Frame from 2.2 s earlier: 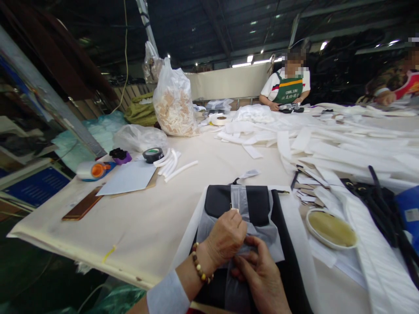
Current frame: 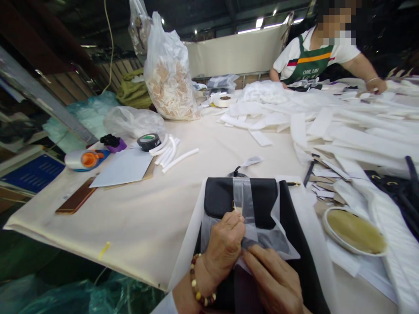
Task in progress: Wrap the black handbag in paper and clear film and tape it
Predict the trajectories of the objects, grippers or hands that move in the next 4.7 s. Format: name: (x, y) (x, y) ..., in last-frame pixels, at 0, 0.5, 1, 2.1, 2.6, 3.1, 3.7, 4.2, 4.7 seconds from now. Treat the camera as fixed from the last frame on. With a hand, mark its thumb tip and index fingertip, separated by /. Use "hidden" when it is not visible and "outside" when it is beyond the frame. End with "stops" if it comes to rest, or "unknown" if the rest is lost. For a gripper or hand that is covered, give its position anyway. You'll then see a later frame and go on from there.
black handbag: (252, 240) (250, 245) (250, 244) (245, 234) (246, 228) (246, 224) (243, 230) (244, 236) (249, 247)
translucent wrapping paper sheet: (258, 238) (224, 241) stops
left hand: (247, 227)/(247, 234) (238, 221)/(243, 228) (234, 224)/(240, 233) (241, 241)/(246, 243) unknown
right hand: (257, 267)/(242, 258) (250, 240)/(246, 243) (243, 241)/(234, 244) (252, 236)/(242, 239) unknown

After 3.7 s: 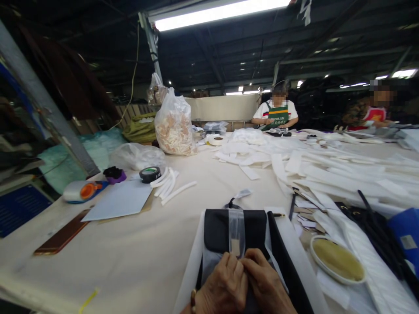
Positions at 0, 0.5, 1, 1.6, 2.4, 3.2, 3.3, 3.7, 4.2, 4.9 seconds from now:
black handbag: (241, 260) (243, 266) (248, 280) (250, 279) (245, 273) (245, 263) (245, 263) (245, 262) (247, 258) (249, 256)
left hand: (242, 279)/(245, 275) (242, 313)/(247, 309) outside (225, 313)/outside outside/(249, 286) (251, 312)/(250, 289) (252, 313)/(250, 289) (250, 311)/(250, 289) (246, 307)/(248, 292) (243, 300)/(244, 288)
right hand: (248, 265)/(239, 276) (250, 266)/(238, 270) (248, 264)/(238, 269) (249, 266)/(240, 272) (248, 271)/(238, 273) (250, 271)/(237, 273) (251, 274)/(238, 276) (250, 277)/(238, 280) (247, 276)/(234, 277) (254, 278)/(245, 280)

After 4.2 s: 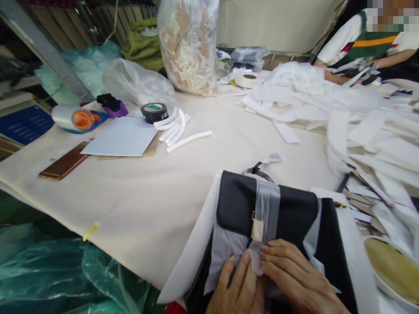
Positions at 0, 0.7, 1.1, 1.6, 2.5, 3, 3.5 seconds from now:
black handbag: (272, 244) (275, 243) (276, 243) (275, 243) (275, 244) (273, 259) (275, 265)
left hand: (257, 287)/(261, 272) (256, 284)/(259, 272) (254, 288)/(261, 282) (256, 291)/(260, 278) (256, 295)/(261, 274) (248, 301)/(257, 279) (258, 304)/(265, 273)
right hand: (278, 282)/(255, 271) (280, 275)/(266, 272) (281, 277)/(268, 274) (279, 276)/(262, 273) (271, 276)/(251, 272) (270, 286)/(254, 283) (278, 294)/(254, 281)

